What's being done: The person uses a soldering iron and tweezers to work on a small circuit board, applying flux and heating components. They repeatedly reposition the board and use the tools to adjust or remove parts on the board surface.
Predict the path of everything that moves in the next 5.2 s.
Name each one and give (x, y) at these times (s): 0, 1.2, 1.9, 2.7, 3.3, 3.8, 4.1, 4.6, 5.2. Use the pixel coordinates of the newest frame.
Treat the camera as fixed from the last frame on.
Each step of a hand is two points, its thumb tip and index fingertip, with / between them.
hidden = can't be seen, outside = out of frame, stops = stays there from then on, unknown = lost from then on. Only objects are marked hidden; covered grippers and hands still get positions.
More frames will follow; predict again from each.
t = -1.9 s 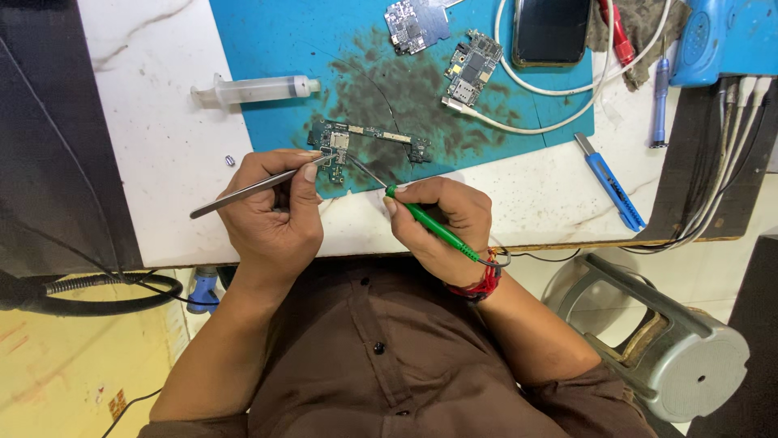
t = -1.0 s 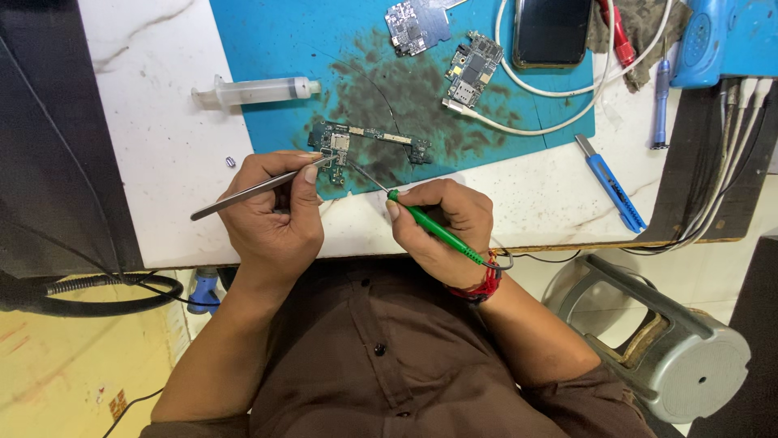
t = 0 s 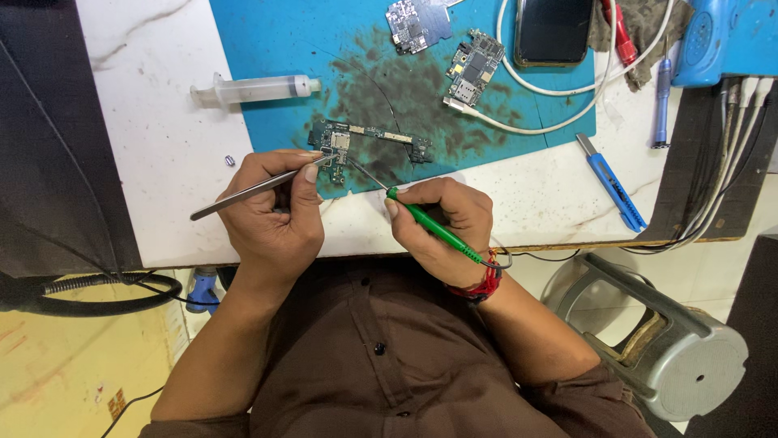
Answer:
green soldering iron: (424, 219) (424, 221) (423, 218) (414, 184) (399, 176) (396, 157) (415, 158) (434, 209) (427, 212)
metal tweezers: (259, 187) (259, 188) (259, 187) (268, 151) (199, 225) (214, 244) (217, 223) (249, 175) (266, 186)
dark green U-shaped circuit board: (343, 139) (343, 139) (343, 139) (343, 161) (365, 163) (357, 160) (344, 160) stops
left hand: (312, 165)/(306, 160) (312, 165)/(306, 160) (312, 165)/(306, 160) (301, 162)/(315, 158) (255, 210)/(272, 182) (263, 214)/(245, 188) (274, 194)/(260, 172) (306, 160)/(298, 148) (323, 163)/(316, 151)
right hand: (395, 204)/(403, 197) (395, 208)/(404, 203) (395, 206)/(403, 199) (387, 199)/(390, 169) (367, 200)/(371, 159) (367, 183)/(370, 144) (388, 173)/(414, 113) (401, 187)/(417, 185) (394, 192)/(408, 190)

